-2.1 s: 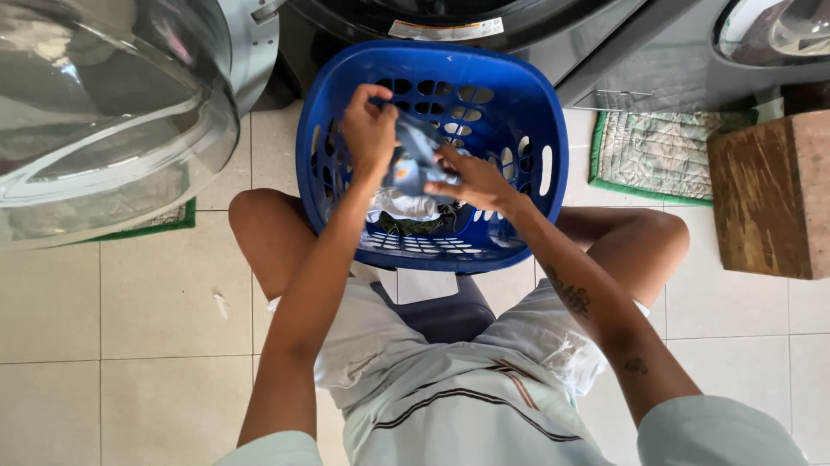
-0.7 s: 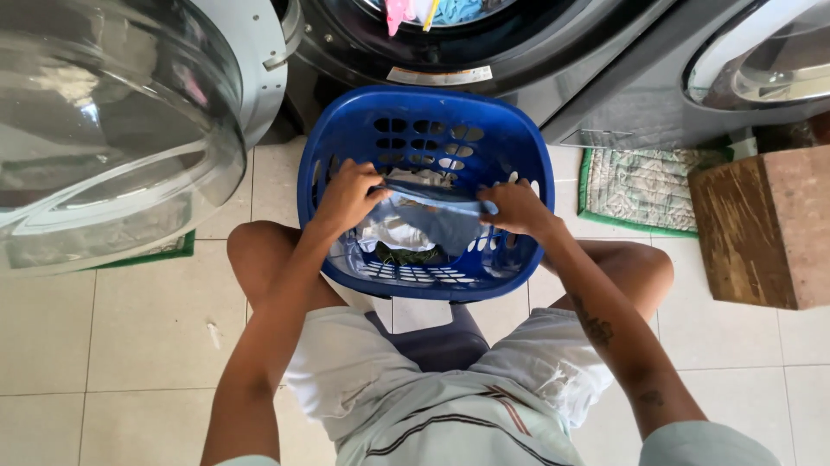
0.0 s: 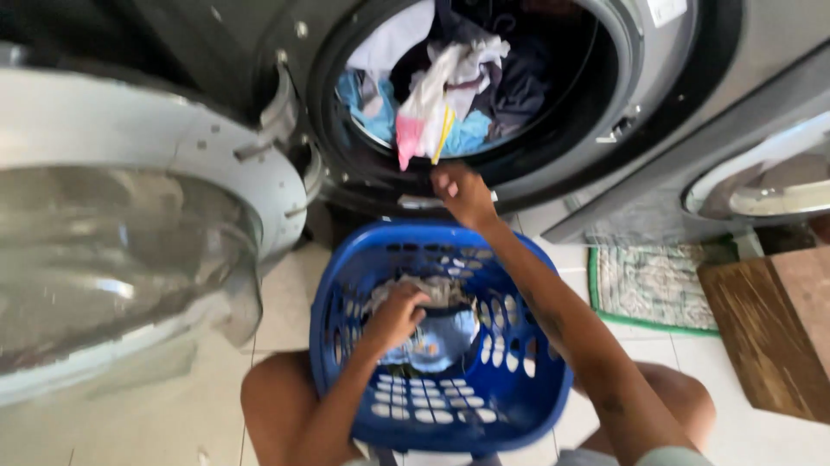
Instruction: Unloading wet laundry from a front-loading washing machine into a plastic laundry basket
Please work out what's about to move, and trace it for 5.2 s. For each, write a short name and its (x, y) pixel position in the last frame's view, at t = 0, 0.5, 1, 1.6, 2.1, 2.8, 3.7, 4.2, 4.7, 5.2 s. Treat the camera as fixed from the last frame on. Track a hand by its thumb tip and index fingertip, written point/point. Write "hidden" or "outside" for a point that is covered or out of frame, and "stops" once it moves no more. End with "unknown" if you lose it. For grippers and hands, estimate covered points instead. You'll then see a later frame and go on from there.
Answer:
white sock with pink toe: (420, 114) (445, 114) (439, 166) (443, 240) (405, 189) (450, 194) (436, 308) (431, 359) stops
black garment with long narrow band: hidden hidden (453, 136) (447, 153) (458, 177) (485, 95) (470, 150) stops
white shirt with dark purple sleeves: (475, 67) (475, 67) (475, 67) (475, 67) (475, 67) (475, 67) (475, 67) (475, 67) (461, 87) (451, 172)
left hand: (424, 312)/(430, 299) (439, 285)/(446, 281) (454, 123)/(436, 125) (447, 214)/(446, 197) (397, 156)/(385, 147) (448, 148)/(461, 142) (425, 322)/(428, 291) (433, 300)/(436, 287) (464, 274)/(470, 268) (402, 133)/(428, 142)
right hand: (439, 186)/(437, 181) (463, 107)/(468, 105) (446, 196)/(438, 175) (455, 136)/(442, 151) (478, 165)/(468, 170) (523, 109)/(542, 59) (492, 283)/(487, 274) (474, 212)/(475, 213) (465, 126)/(480, 107) (430, 208)/(424, 196)

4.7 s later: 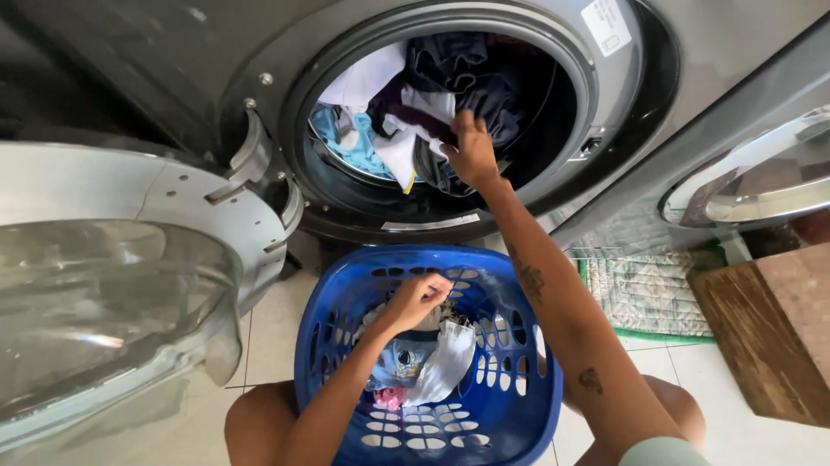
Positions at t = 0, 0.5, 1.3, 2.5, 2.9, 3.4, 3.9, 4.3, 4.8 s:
white shirt with dark purple sleeves: (423, 116) (401, 184) (434, 351) (429, 374) (430, 417) (431, 373) (426, 336) (417, 330) (426, 331)
left hand: (448, 294)/(453, 287) (377, 159)/(405, 165) (397, 411)/(399, 393) (417, 320)/(409, 324) (427, 373)/(441, 339) (423, 319)/(411, 300) (375, 272)/(367, 264) (357, 259)/(357, 245) (396, 304)/(398, 271)
right hand: (441, 148)/(455, 129) (404, 232)/(397, 220) (464, 305)/(463, 285) (475, 357)/(485, 335) (445, 366)/(433, 320) (437, 306)/(441, 296) (484, 260)/(489, 246) (476, 243)/(484, 245) (501, 275)/(494, 243)

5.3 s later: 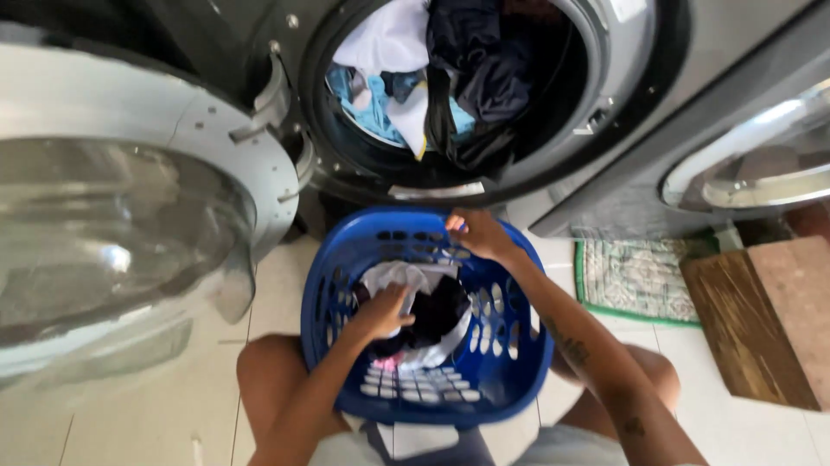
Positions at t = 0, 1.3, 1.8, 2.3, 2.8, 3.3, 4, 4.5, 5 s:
pale lavender-white shirt: (385, 39) (450, 65) (428, 149) (466, 375) (444, 351) (425, 319) (428, 286) (443, 319) (443, 319)
dark navy trousers: (480, 62) (480, 62) (480, 62) (480, 62) (480, 62) (480, 62) (481, 53) (470, 42) (489, 114)
left hand: (416, 319)/(411, 286) (418, 229)/(424, 221) (420, 165)/(415, 152) (463, 313)/(466, 293) (383, 265)/(385, 245) (409, 321)/(385, 273) (427, 323)/(421, 311) (409, 195)/(430, 190) (460, 153)/(445, 142)
right hand: (450, 231)/(447, 227) (482, 87)/(495, 63) (487, 264)/(461, 225) (455, 308)/(427, 232) (484, 246)/(494, 232) (456, 278)/(457, 262) (434, 89)/(448, 55) (462, 90)/(454, 84) (480, 200)/(491, 193)

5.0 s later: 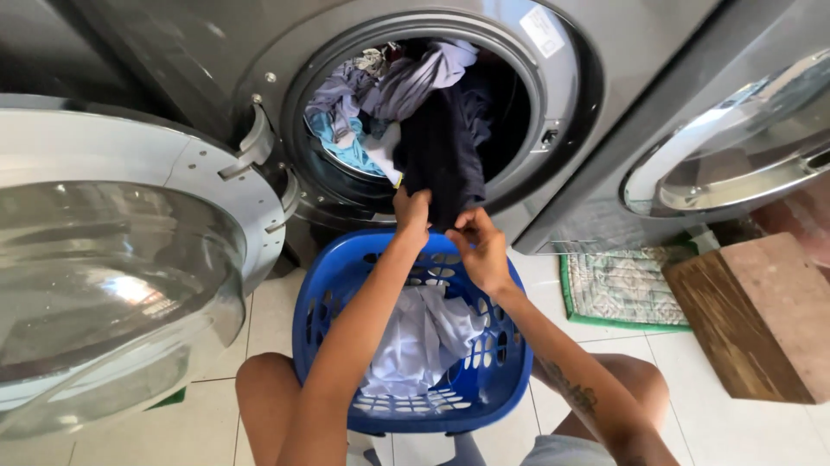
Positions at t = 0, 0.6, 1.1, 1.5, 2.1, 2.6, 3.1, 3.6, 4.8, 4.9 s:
dark navy trousers: (444, 155) (442, 193) (443, 270) (444, 329) (462, 421) (432, 373) (404, 350) (374, 367) (405, 364) (398, 361)
left hand: (432, 190)/(419, 181) (427, 233)/(421, 200) (454, 178)/(441, 184) (418, 274)/(428, 264) (429, 374)/(431, 360) (431, 359)/(416, 305) (382, 312)/(377, 298) (384, 315)/(379, 281) (393, 281)/(394, 265) (428, 283)/(432, 263)
right hand: (450, 231)/(458, 224) (444, 190)/(440, 200) (426, 310)/(428, 288) (455, 394)/(447, 356) (481, 447)/(455, 413) (453, 298)/(436, 302) (430, 338)/(432, 301) (434, 340)/(435, 266) (445, 353)/(440, 270) (414, 348)/(407, 292)

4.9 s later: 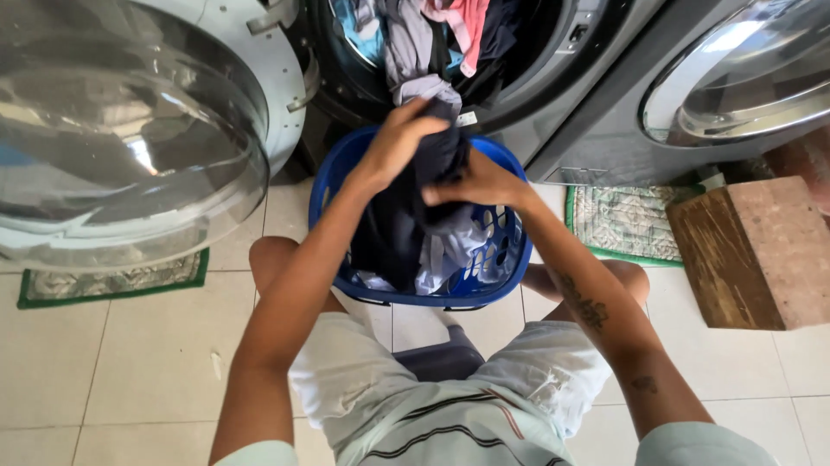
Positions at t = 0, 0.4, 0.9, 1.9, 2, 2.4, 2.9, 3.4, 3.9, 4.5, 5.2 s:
dark navy trousers: (412, 194) (460, 133) (455, 187) (414, 237) stops
light purple-gray shirt: (415, 54) (415, 54) (415, 54) (415, 54) (415, 54) (414, 28) (403, 73) (409, 91) (406, 140) (415, 183) (412, 210)
left hand: (446, 128)/(451, 113) (434, 199)/(392, 134) (390, 204)/(399, 207) (412, 222)/(411, 195) (424, 216)/(426, 198) (399, 128)/(412, 127) (405, 56)/(413, 41) (402, 145)/(416, 121) (396, 78)/(398, 114) (352, 130)/(351, 138) (437, 178)/(425, 174)
right hand: (425, 201)/(422, 153) (491, 84)/(484, 98) (504, 175)/(502, 179) (431, 108)/(429, 101) (417, 111)/(412, 85) (467, 14)/outside (451, 128)/(437, 118) (410, 36)/(409, 38) (455, 166)/(440, 142) (495, 127)/(505, 111) (474, 155)/(474, 149)

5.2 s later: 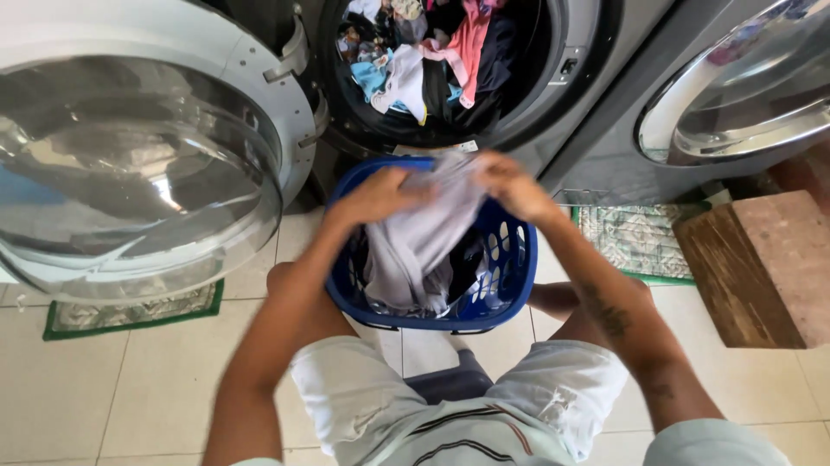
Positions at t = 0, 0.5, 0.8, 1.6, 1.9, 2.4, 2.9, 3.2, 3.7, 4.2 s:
light purple-gray shirt: (418, 233) (412, 152) (440, 121) (437, 235) (437, 226) (430, 212) (448, 137) (430, 189) (421, 226) (430, 276)
left hand: (440, 203)/(429, 199) (356, 108)/(380, 109) (346, 24)/(391, 36) (360, 231)/(379, 200) (372, 198)/(382, 179) (448, 171)/(439, 143) (440, 229)/(425, 208) (394, 201)/(380, 179) (407, 228)/(397, 192) (408, 279)/(412, 261)
right hand: (474, 181)/(474, 175) (515, 169)/(537, 159) (510, 111)/(507, 96) (526, 219)/(509, 208) (531, 198)/(506, 177) (445, 208)/(437, 176) (506, 106)/(486, 101) (505, 182)/(527, 134) (446, 237)/(447, 202) (463, 101)/(467, 101)

